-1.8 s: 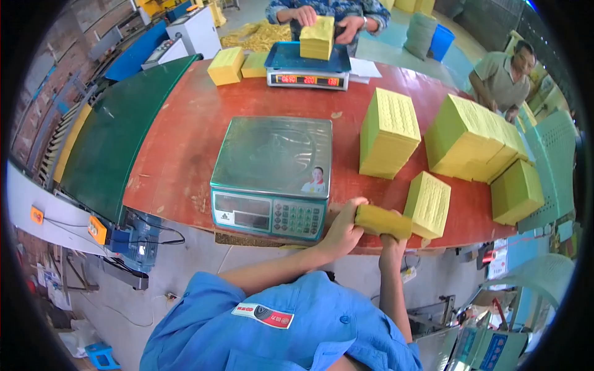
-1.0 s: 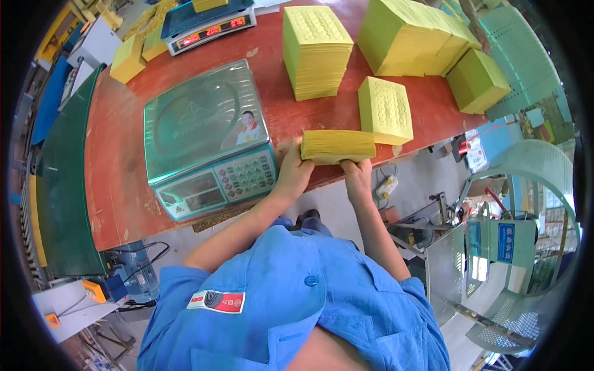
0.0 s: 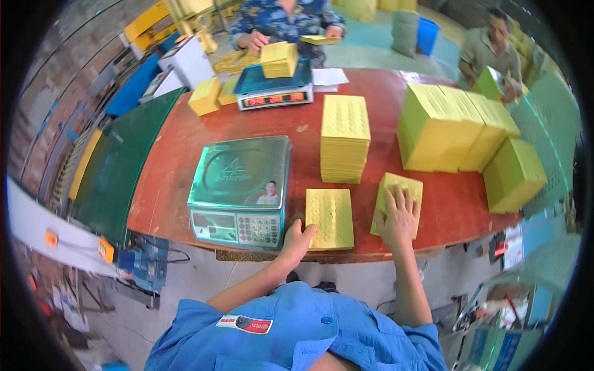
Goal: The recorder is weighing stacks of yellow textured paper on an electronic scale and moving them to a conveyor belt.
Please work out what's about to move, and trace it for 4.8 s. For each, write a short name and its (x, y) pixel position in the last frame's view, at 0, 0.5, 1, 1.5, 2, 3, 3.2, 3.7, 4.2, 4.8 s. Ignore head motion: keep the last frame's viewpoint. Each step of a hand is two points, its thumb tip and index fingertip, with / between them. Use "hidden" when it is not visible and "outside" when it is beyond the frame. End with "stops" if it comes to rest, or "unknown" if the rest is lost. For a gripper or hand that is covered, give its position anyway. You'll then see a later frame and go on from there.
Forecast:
tall stack of yellow paper: (344, 137) (344, 137) (344, 137) (344, 137) (344, 137) (338, 136) (337, 134) (346, 135) (378, 182) (387, 250)
medium stack of yellow paper: (397, 204) (397, 204) (397, 204) (397, 204) (397, 204) (397, 204) (397, 204) (397, 204) (432, 195) (428, 194)
left hand: (313, 228)/(307, 227) (285, 252)/(285, 238) (164, 221)/(162, 217) (167, 218)/(160, 209) (163, 218)/(159, 210) (333, 112)/(337, 124) (324, 113)/(330, 125) (335, 116)/(342, 129) (375, 167)/(379, 178) (383, 241)/(377, 219)
right hand: (379, 211)/(389, 192) (384, 211)/(392, 191) (370, 223)/(377, 205) (383, 248)/(394, 244) (375, 248)/(385, 242) (365, 152)/(358, 151) (352, 172)/(356, 164) (335, 207)/(345, 191) (409, 198)/(407, 190) (405, 264)/(401, 258)

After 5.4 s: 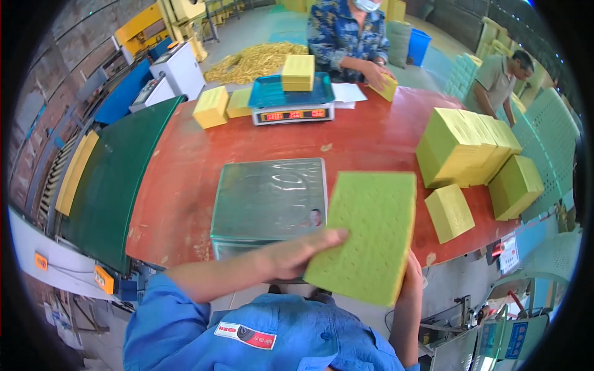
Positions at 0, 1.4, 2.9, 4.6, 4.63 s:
tall stack of yellow paper: (363, 237) (243, 174) stops
left hand: (344, 232)/(361, 237) (175, 224)/(165, 217) (201, 249)/(188, 240) stops
right hand: (405, 253)/(395, 241) (347, 248)/(357, 228) (317, 82)/(316, 85) (314, 88)/(319, 80) (312, 87)/(317, 77)

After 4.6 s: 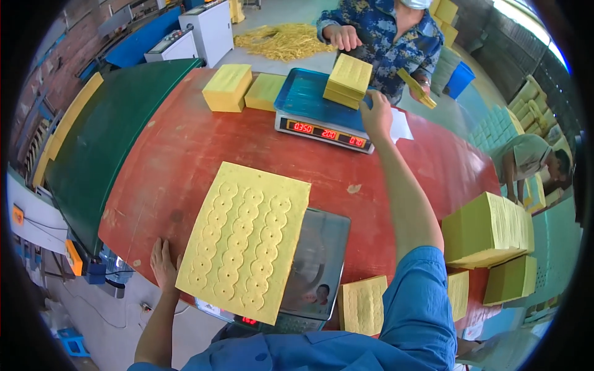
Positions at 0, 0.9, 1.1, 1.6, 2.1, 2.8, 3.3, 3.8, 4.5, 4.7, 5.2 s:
thin bundle of yellow sheets: hidden (384, 61) (406, 68) (451, 254) outside (208, 367) (253, 201) (272, 208) (270, 217) (268, 220) hidden
right hand: (361, 106)/(370, 95) (393, 74)/(391, 74) (422, 84)/(417, 82) (459, 305)/(457, 288) outside outside (302, 204)/(298, 206) (313, 207)/(311, 212) (307, 220)/(320, 203) (308, 220)/(323, 203) (391, 312)/(390, 298)

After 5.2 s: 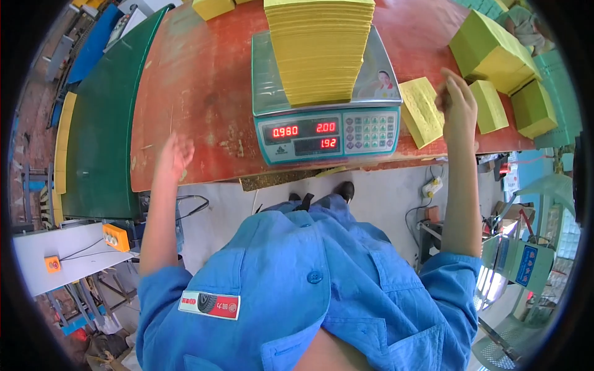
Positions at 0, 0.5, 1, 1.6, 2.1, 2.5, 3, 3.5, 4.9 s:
thin bundle of yellow sheets: hidden hidden hidden hidden (227, 15) (216, 26) (217, 159) (199, 142) outside
left hand: (172, 130)/(182, 134) (174, 163)/(182, 165) (188, 138)/(193, 140) (212, 55)/(208, 51) (230, 34)/(228, 27) (201, 50)/(202, 45) (199, 204)/(188, 180) (165, 161)/(169, 141) outside
right hand: (448, 80)/(440, 72) (429, 107)/(425, 98) (431, 93)/(424, 86) (437, 74)/(430, 67) (439, 146)/(435, 136) (292, 154)/(280, 147) (223, 157)/(222, 148) (240, 136)/(243, 67) outside

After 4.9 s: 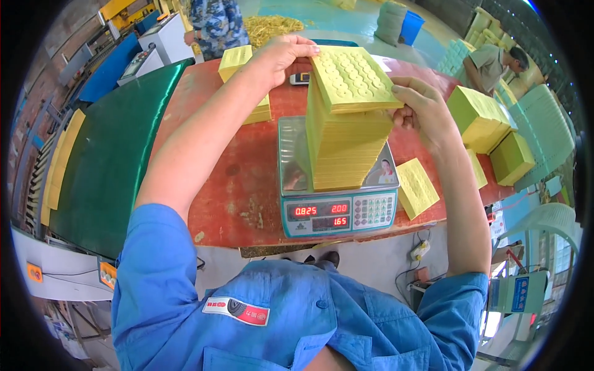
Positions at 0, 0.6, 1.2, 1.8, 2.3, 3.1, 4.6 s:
thin bundle of yellow sheets: hidden hidden hidden hidden hidden (252, 93) (236, 220)
left hand: (320, 48)/(318, 46) (319, 56)/(318, 53) (266, 70)/(269, 68) (205, 212)/(199, 202) (213, 193)/(212, 185) (255, 109)/(255, 101) (222, 254)/(224, 242)
right hand: (398, 88)/(387, 85) (388, 99)/(385, 94) (424, 124)/(415, 119) (409, 195)/(413, 182) (411, 200)/(413, 190) (390, 250)/(387, 245) (248, 229)/(239, 218)

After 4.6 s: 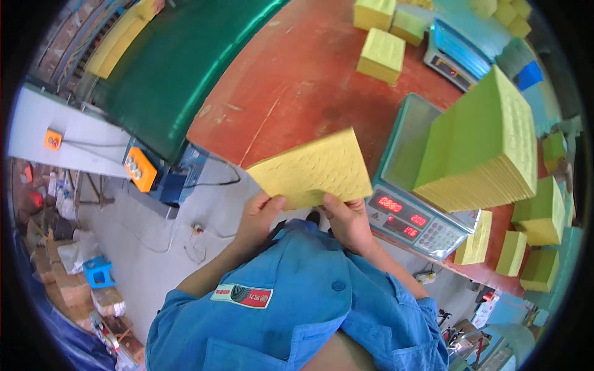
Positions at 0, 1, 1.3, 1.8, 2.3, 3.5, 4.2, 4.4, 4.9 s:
tall stack of yellow paper: (481, 144) (481, 144) (481, 144) (481, 144) (481, 144) (481, 144) (459, 123) (455, 133) (443, 151)
thin bundle of yellow sheets: (313, 171) (504, 110) (499, 112) (497, 114) (497, 113) hidden hidden hidden hidden
left hand: (282, 202)/(288, 187) (500, 61)/(492, 59) (498, 67)/(489, 67) (497, 67)/(490, 71) (465, 37)/(461, 35) (292, 103)/(286, 96) (497, 81)/(479, 86) (487, 94)/(472, 104) (465, 95)/(448, 105)
right hand: (329, 195)/(325, 177) (539, 161)/(538, 156) (534, 162)/(533, 156) (528, 170)/(530, 161) (516, 228)/(519, 218) (445, 269)/(445, 264) (487, 135)/(473, 124) (479, 151)/(463, 142) (424, 226)/(414, 216)

